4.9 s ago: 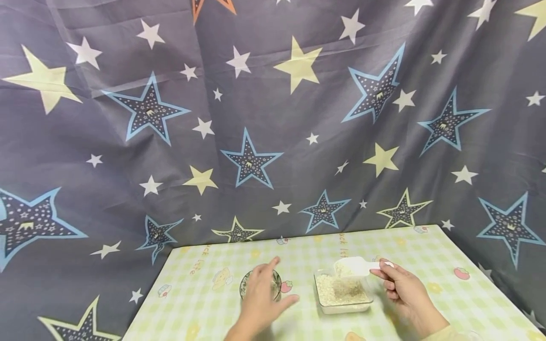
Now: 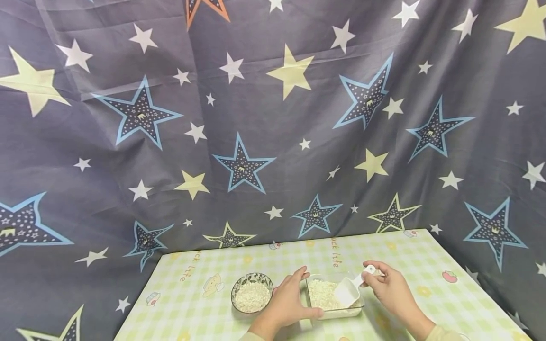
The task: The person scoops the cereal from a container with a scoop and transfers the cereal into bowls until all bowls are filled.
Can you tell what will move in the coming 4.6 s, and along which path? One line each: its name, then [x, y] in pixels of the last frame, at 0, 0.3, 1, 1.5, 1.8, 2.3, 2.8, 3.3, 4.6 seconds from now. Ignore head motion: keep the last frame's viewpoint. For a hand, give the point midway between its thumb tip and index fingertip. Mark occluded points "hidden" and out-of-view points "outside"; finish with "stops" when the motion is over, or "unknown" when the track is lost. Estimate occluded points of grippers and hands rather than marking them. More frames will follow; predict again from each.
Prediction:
white plastic scoop: [352, 287] [351, 289] [346, 292] [352, 282] [353, 277] [345, 266] [301, 261] [277, 261] [265, 264]
left hand: [308, 286] [308, 286] [308, 286] [309, 288] [309, 289] [271, 278] [247, 285] stops
right hand: [355, 267] [358, 272] [354, 278] [365, 276] [365, 275] [358, 262] [314, 252] [288, 247] [267, 251]

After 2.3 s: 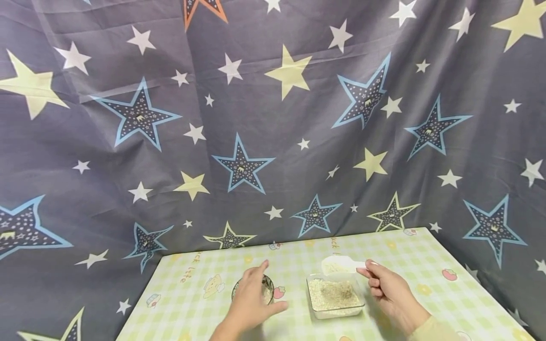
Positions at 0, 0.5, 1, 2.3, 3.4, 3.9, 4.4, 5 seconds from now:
white plastic scoop: [345, 265] [301, 261] [277, 260] [266, 264] [331, 284] [331, 291] [352, 281] [352, 287]
left hand: [272, 278] [247, 285] [246, 285] [246, 285] [272, 282] [284, 289] [312, 293] [309, 286]
right hand: [358, 261] [314, 251] [288, 247] [267, 251] [342, 266] [339, 271] [355, 264] [356, 268]

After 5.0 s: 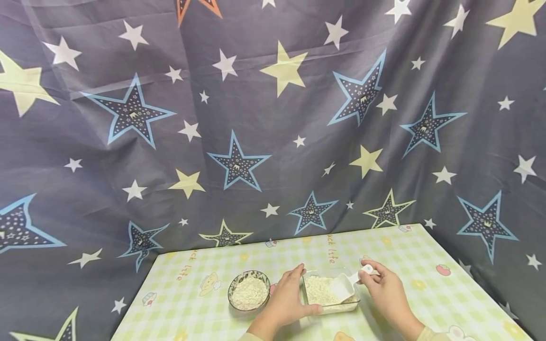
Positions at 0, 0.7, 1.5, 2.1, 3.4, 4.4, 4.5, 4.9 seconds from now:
white plastic scoop: [348, 283] [339, 287] [348, 269] [343, 262] [266, 273] [265, 273] [267, 272] [284, 264]
left hand: [305, 283] [305, 283] [305, 283] [266, 277] [240, 284] stops
right hand: [352, 265] [347, 273] [360, 267] [354, 259] [277, 258] [265, 262] [266, 262] [293, 248]

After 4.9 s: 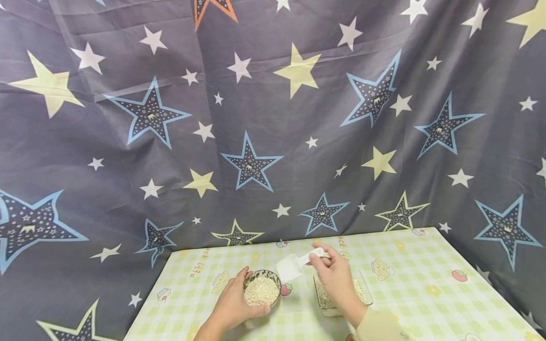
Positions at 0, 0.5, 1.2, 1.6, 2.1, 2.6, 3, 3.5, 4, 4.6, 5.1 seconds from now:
white plastic scoop: [295, 264] [362, 268] [354, 272] [349, 273] [342, 275] [349, 285] [348, 285] [353, 278] [356, 272] [356, 271] [351, 266]
left hand: [252, 283] [272, 281] [310, 283] [316, 284] stops
right hand: [304, 248] [371, 250] [360, 256] [351, 256] [344, 255] [351, 266] [353, 268] [364, 267] [367, 268] [365, 265] [361, 260]

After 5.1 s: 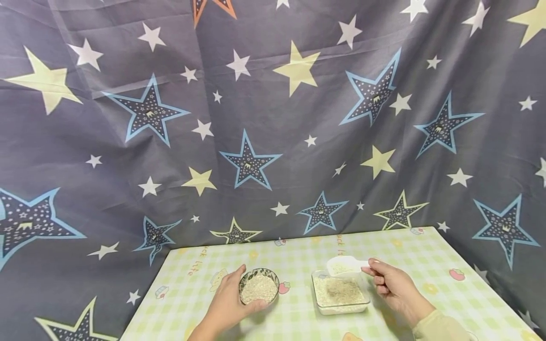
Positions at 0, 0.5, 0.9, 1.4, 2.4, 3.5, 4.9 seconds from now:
white plastic scoop: [349, 265] [341, 266] [331, 265] [310, 264] [282, 271] [267, 278] [355, 263]
left hand: [249, 280] [250, 282] [251, 282] [249, 282] [249, 283] [250, 283] [262, 280]
right hand: [359, 259] [352, 258] [343, 256] [322, 253] [293, 257] [273, 257] [364, 245]

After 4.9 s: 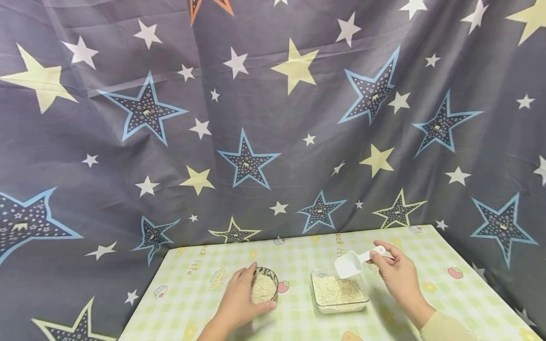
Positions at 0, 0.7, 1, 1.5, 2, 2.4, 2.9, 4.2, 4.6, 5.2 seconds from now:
white plastic scoop: [354, 262] [353, 280] [356, 278] [352, 286] [351, 284] [357, 274] [352, 268] [281, 262] [278, 262] [278, 259]
left hand: [261, 280] [315, 283] [313, 282] [313, 282] [313, 283] [313, 283] [305, 275] [248, 282] stops
right hand: [363, 244] [346, 264] [350, 258] [360, 269] [363, 268] [368, 268] [363, 264] [294, 249] [288, 246] [286, 243]

